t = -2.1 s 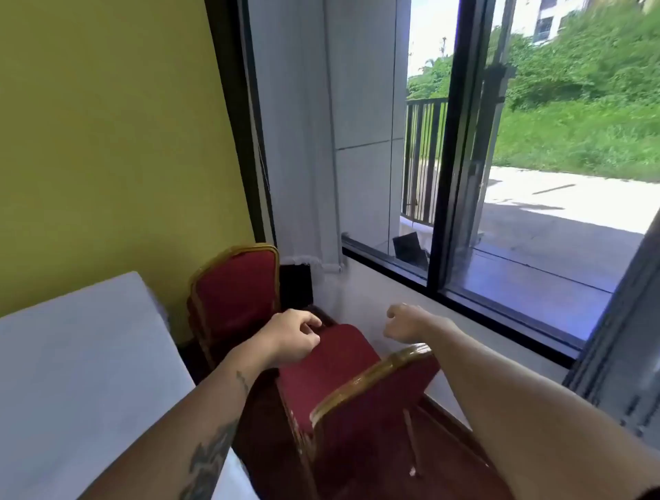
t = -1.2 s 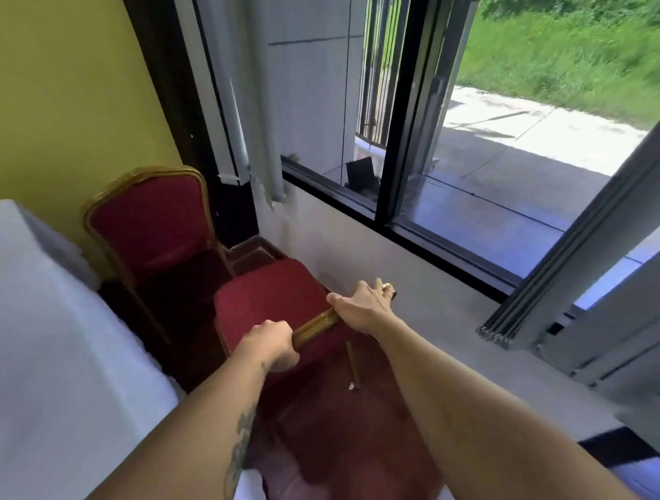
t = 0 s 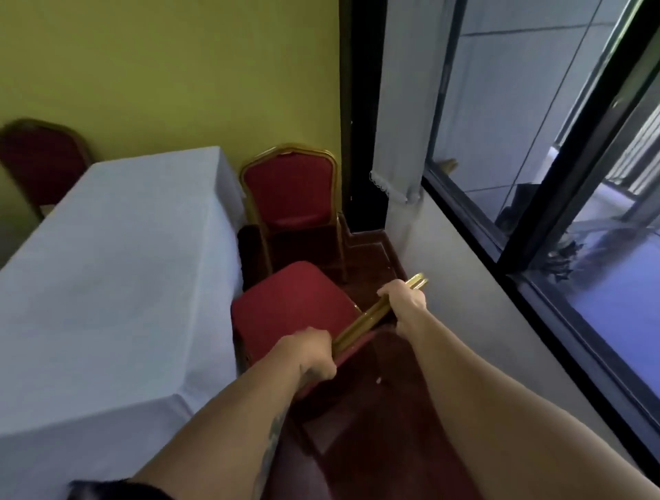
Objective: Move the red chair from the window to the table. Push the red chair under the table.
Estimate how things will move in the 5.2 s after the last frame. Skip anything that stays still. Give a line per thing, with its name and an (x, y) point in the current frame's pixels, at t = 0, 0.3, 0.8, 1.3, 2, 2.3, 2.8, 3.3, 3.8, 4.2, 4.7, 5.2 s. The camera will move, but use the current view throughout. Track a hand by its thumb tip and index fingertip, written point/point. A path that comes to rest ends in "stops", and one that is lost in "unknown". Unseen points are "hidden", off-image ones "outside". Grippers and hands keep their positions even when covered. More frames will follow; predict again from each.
red chair with gold frame: (320, 320) (306, 310) (298, 311) (292, 305) (269, 298) (258, 293) (257, 292) (248, 295) stops
red chair with gold frame: (292, 201) (292, 201) (292, 201) (292, 201) (292, 201) (292, 201) (292, 201) (292, 201) (298, 196) (296, 199) (300, 200) (308, 205)
left hand: (327, 366)/(326, 359) (318, 349)/(320, 345) (328, 344)/(320, 336) (352, 310)/(337, 304) (326, 277)/(313, 277) (314, 269)/(301, 269) (310, 260)/(302, 257) (288, 159)/(281, 155) (292, 144)/(285, 131) (286, 156)/(286, 155) (298, 154)/(296, 155) (332, 159)/(331, 158)
right hand: (375, 291)/(388, 294) (333, 288)/(363, 286) (349, 285)/(365, 274) (351, 254)/(353, 244) (317, 230)/(316, 224) (300, 226)/(301, 220) (287, 218)/(292, 230) (316, 157)/(309, 153) (324, 148)/(318, 142) (319, 159)/(307, 163) (331, 160)/(316, 165) (367, 162)/(364, 163)

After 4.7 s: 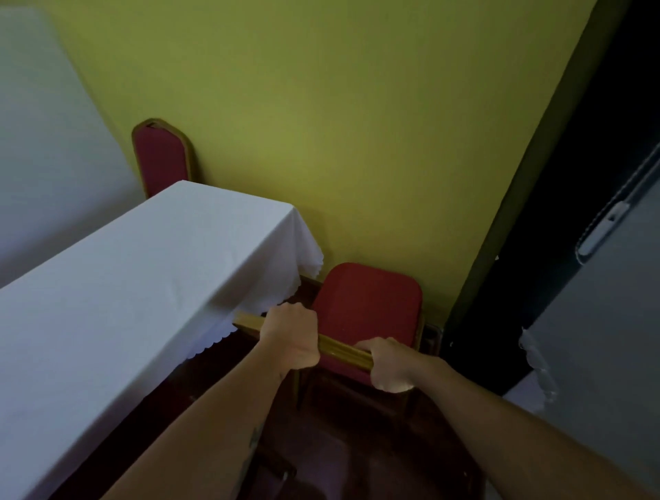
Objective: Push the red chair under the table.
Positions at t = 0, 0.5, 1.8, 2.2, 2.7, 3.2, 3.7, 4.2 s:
red chair with gold frame: (356, 330) (357, 354) (330, 369) (301, 376) (284, 366) (288, 343) (273, 329) (254, 324)
left hand: (304, 345)/(300, 345) (348, 415)/(362, 394) (317, 445)/(321, 437) (345, 457)/(343, 430) (337, 421)/(332, 396) (341, 379)/(335, 358) (306, 367)/(310, 347) (284, 355)/(286, 328)
right hand: (377, 374)/(348, 360) (459, 422)/(452, 416) (383, 383)/(410, 375) (397, 377)/(402, 372) (367, 336)/(371, 326) (359, 303)/(362, 299) (326, 292)/(334, 284) (308, 286)/(320, 280)

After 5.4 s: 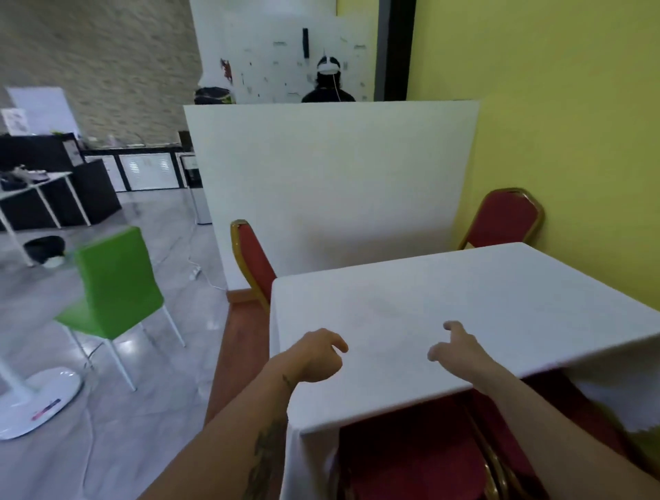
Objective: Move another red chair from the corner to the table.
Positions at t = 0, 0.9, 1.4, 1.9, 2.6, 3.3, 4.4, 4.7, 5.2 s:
red chair with gold frame: (256, 266) (256, 266) (282, 281) (293, 281) (308, 273) (311, 271) (331, 260) (335, 261) (345, 262)
left hand: (331, 359)/(347, 352) (201, 226)/(213, 225) (218, 215)/(219, 216) (246, 228)/(244, 230) (268, 220)/(266, 222) (285, 212)/(287, 216) (318, 206)/(322, 210) (324, 207)/(328, 210) (332, 210)/(339, 213)
right hand: (433, 352)/(445, 325) (259, 241)/(264, 233) (225, 238)/(242, 235) (231, 245)/(243, 246) (251, 233)/(262, 235) (266, 223)/(281, 229) (299, 210)/(311, 217) (305, 213)/(318, 219) (313, 216)/(327, 223)

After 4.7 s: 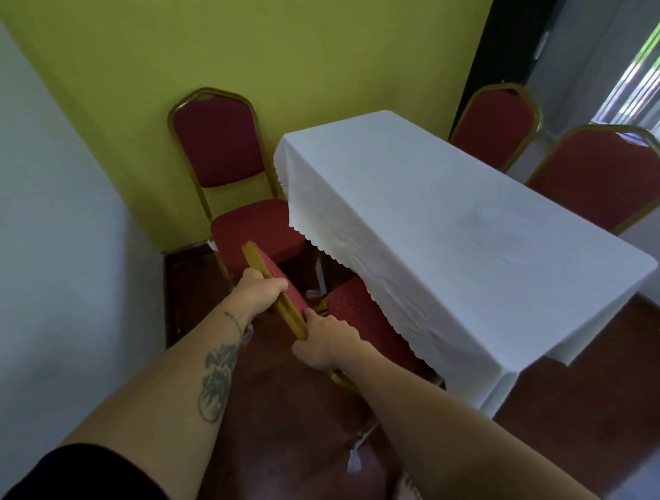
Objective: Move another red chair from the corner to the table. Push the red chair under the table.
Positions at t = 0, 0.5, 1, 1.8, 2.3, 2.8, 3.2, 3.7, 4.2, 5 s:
red chair with gold frame: (325, 320) (331, 290) (328, 285) hidden hidden hidden hidden hidden hidden hidden
red chair with gold frame: (239, 203) (239, 203) (239, 203) (239, 203) (239, 203) (230, 168) (236, 183) (235, 190) (221, 205) (240, 211)
left hand: (288, 282)/(275, 286) (310, 261)/(292, 262) (250, 208)/(244, 208) (136, 131)/(145, 130) (149, 99)/(155, 99) (170, 110)/(164, 106) (176, 129)/(176, 126) (167, 140)/(165, 134) (161, 157)/(159, 157) (126, 149)/(132, 152)
right hand: (294, 343)/(308, 309) (312, 316)/(325, 288) (283, 249)/(288, 231) (188, 137)/(201, 127) (185, 96)/(198, 97) (184, 93)/(200, 102) (178, 99)/(214, 104) (166, 107)/(200, 107) (142, 122)/(184, 118) (142, 170)/(174, 158)

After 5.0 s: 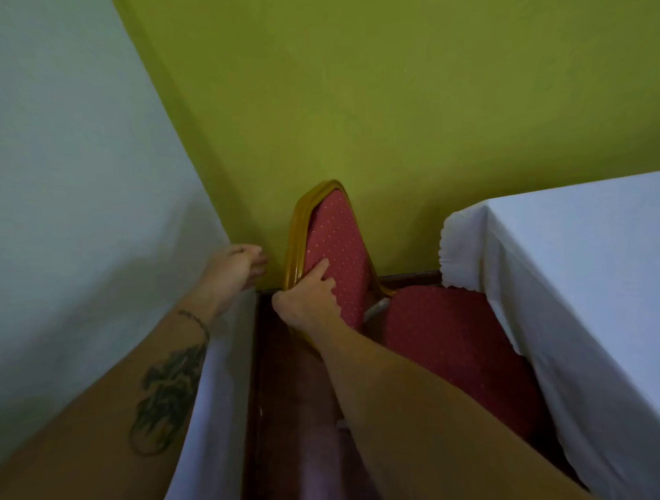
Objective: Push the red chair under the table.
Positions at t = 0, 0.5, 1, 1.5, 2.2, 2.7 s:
red chair with gold frame: (387, 314) (404, 332) (434, 342) (461, 342) (465, 364) (464, 355)
left hand: (257, 253)/(264, 253) (334, 302)/(320, 283) (412, 354)/(383, 322) (493, 364)/(452, 324) (518, 446)/(498, 418) (499, 434)/(482, 421)
right hand: (276, 293)/(327, 259) (306, 358)/(353, 306) (384, 416)/(414, 348) (476, 434)/(469, 398) outside outside

